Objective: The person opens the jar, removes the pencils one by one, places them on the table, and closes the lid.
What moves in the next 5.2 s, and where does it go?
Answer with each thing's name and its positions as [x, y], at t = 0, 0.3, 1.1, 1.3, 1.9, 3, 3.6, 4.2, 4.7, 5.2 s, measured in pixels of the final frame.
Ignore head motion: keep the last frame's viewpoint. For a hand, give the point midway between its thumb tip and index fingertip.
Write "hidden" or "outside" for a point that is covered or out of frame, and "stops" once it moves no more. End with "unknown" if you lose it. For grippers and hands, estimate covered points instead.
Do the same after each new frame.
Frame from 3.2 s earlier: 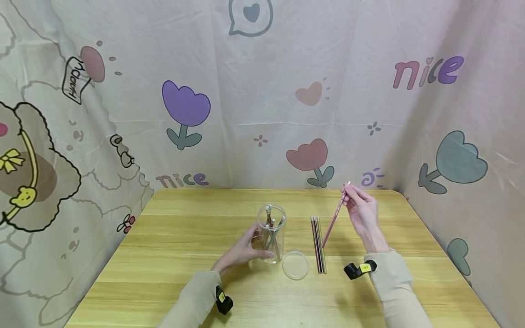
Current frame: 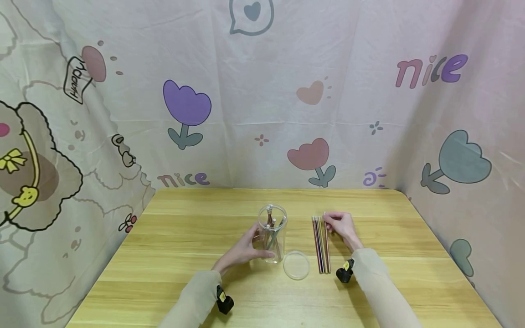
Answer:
right hand: [320, 219] [319, 220] [318, 222] [318, 222] [318, 222] [318, 222] [320, 219] [316, 209] [301, 205] [287, 213]

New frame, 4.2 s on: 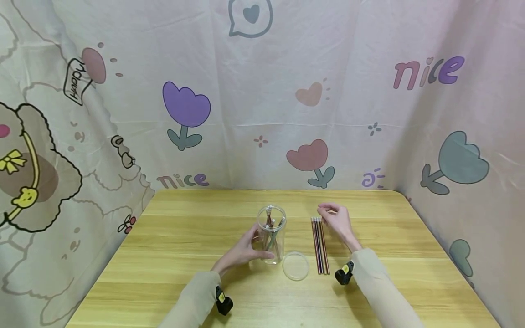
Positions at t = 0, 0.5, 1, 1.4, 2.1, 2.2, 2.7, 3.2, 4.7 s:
teal pencil: [275, 233] [275, 233] [275, 233] [275, 233] [274, 233] [274, 233] [273, 234] [278, 235] [283, 219]
right hand: [315, 210] [300, 205] [286, 213] [282, 219] [277, 221] [277, 220] [274, 219] [276, 216] [295, 197]

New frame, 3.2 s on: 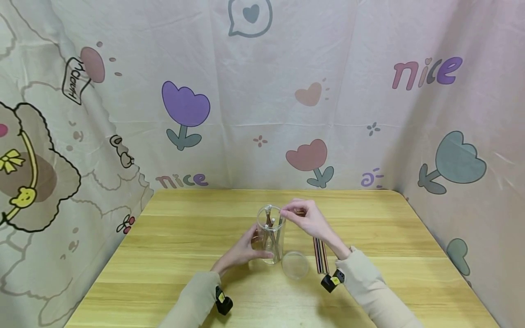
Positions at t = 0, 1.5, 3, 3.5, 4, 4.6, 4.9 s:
teal pencil: [277, 235] [282, 219] [307, 203] [319, 196] [325, 194] [337, 207] [339, 214]
right hand: [275, 216] [295, 196] [334, 177] [347, 174] [352, 175] [354, 178] [350, 182]

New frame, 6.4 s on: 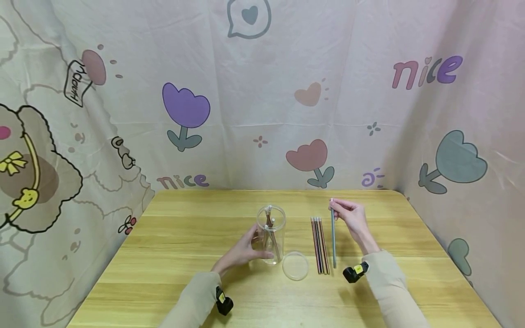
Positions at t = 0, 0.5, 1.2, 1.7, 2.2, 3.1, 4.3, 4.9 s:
teal pencil: [334, 234] [333, 237] [332, 240] [330, 242] [330, 243] stops
right hand: [326, 203] [325, 207] [324, 211] [325, 214] [323, 217] [320, 222] stops

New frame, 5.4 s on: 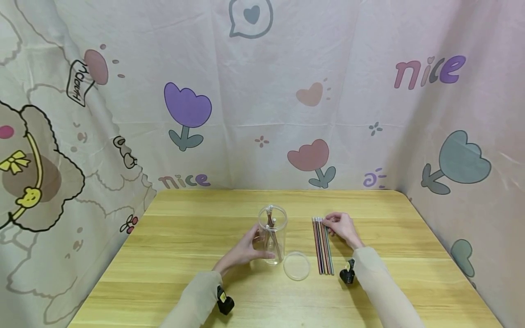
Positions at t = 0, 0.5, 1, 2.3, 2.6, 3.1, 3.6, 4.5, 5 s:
right hand: [320, 222] [321, 219] [319, 214] [290, 207] [284, 210] [274, 215] [268, 223] [267, 214] [271, 207]

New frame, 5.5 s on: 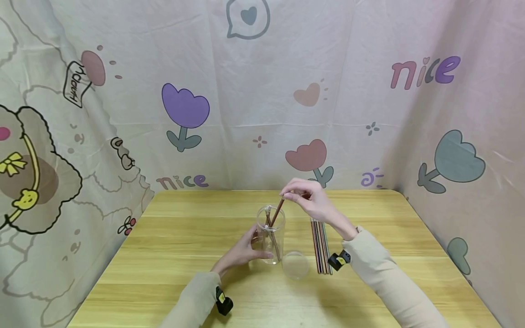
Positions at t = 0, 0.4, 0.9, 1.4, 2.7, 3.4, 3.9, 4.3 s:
dark red pencil: [274, 218] [280, 209] [288, 203] [298, 194] [325, 196] [330, 201] [339, 216] [340, 224]
right hand: [278, 197] [288, 190] [302, 183] [317, 174] [336, 166] [332, 177] [336, 188] [337, 195]

